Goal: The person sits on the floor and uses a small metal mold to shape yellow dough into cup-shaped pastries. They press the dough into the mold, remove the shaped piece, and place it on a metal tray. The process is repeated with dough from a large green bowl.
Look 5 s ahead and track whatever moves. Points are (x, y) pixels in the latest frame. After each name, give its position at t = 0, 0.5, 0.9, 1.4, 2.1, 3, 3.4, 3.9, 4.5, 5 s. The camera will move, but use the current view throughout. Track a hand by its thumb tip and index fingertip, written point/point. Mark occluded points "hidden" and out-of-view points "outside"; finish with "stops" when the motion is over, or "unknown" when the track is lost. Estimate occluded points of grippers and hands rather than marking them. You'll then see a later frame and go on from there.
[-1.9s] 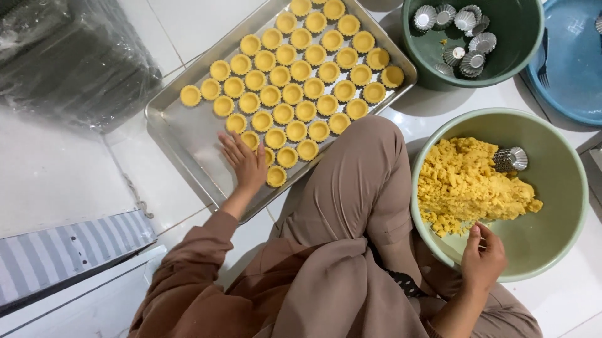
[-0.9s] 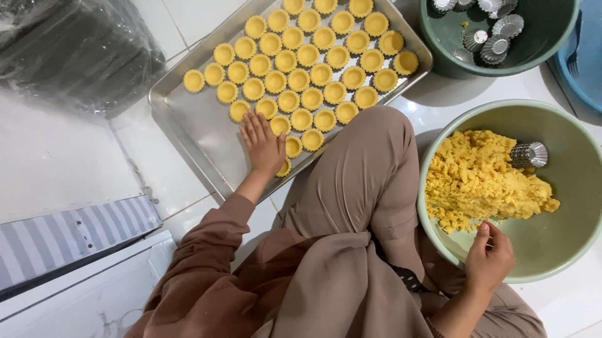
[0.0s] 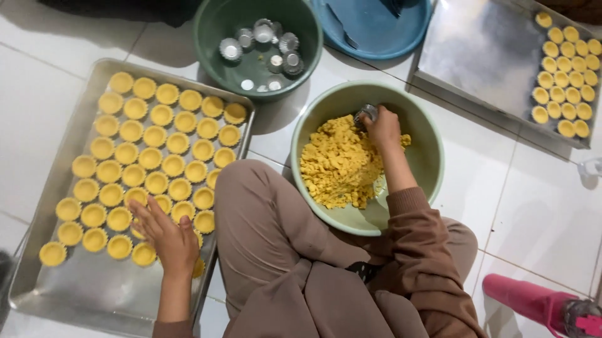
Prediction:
small fluted metal mold: (368, 115) (368, 135) (346, 110) (346, 109) (348, 114) (349, 119) (349, 120) (352, 126) (352, 131) (356, 160)
small lump of yellow dough: hidden hidden hidden hidden hidden (370, 198) (368, 185) (382, 198) (386, 189) (394, 189)
left hand: (190, 215)/(151, 195) (363, 127)/(369, 120) (340, 109)/(351, 101) (340, 109)/(352, 101) (344, 111)/(355, 104) (344, 118)/(356, 111) (343, 120)/(355, 113) (347, 123)/(359, 117) (347, 130)/(359, 122) (355, 154)/(358, 147)
right hand: (359, 116)/(374, 113) (368, 151)/(390, 127) (352, 208)/(360, 199) (362, 187)/(357, 168) (337, 212)/(351, 206) (356, 186)/(357, 195) (378, 170)/(362, 177) (378, 179)/(373, 177) (380, 183)/(373, 175) (400, 169)/(389, 182)

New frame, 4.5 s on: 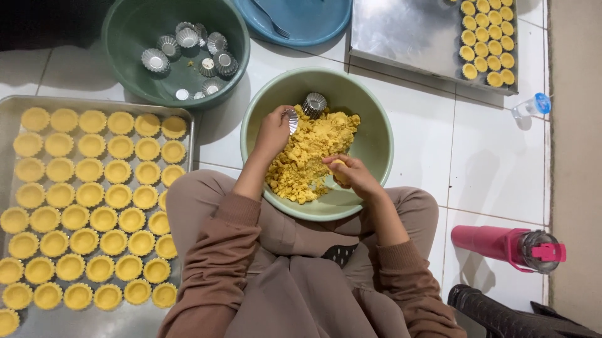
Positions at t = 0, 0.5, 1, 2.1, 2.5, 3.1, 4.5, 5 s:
small fluted metal mold: (291, 121) (303, 150) hidden (329, 152) (327, 152) (327, 153) (332, 158) (329, 159)
small lump of yellow dough: (340, 171) (347, 169) hidden (331, 150) (328, 149) (328, 150) (333, 157) (330, 157)
left hand: (286, 121)/(297, 111) (302, 144)/(304, 136) (327, 139)/(340, 156) (337, 157)/(328, 140) (322, 150)/(322, 140) (329, 155)/(326, 140) (333, 158)/(333, 141) (329, 156)/(327, 146)
right hand: (332, 166)/(324, 160) (349, 149)/(341, 164) (326, 153)/(317, 139) (333, 148)/(326, 159) (333, 151)/(333, 167) (333, 153)/(335, 144) (334, 155)/(332, 148) (334, 155)/(330, 151)

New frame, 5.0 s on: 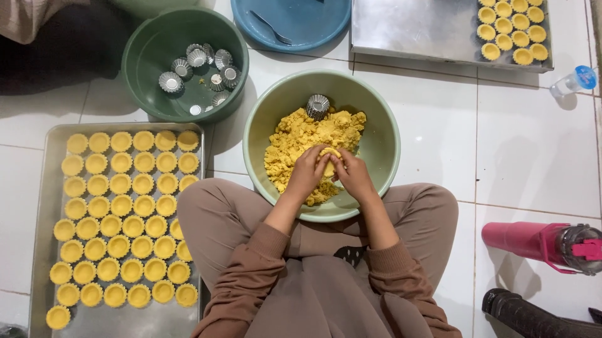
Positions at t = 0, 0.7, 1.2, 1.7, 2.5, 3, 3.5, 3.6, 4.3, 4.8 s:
left hand: (328, 157)/(327, 147) (330, 160)/(329, 148) (326, 158)/(319, 136) (327, 158)/(318, 131) stops
right hand: (334, 156)/(331, 152) (335, 154)/(333, 156) (333, 156)/(334, 164) (333, 157)/(330, 157) (334, 156)/(334, 150) (335, 157)/(334, 160) (337, 155)/(335, 152) stops

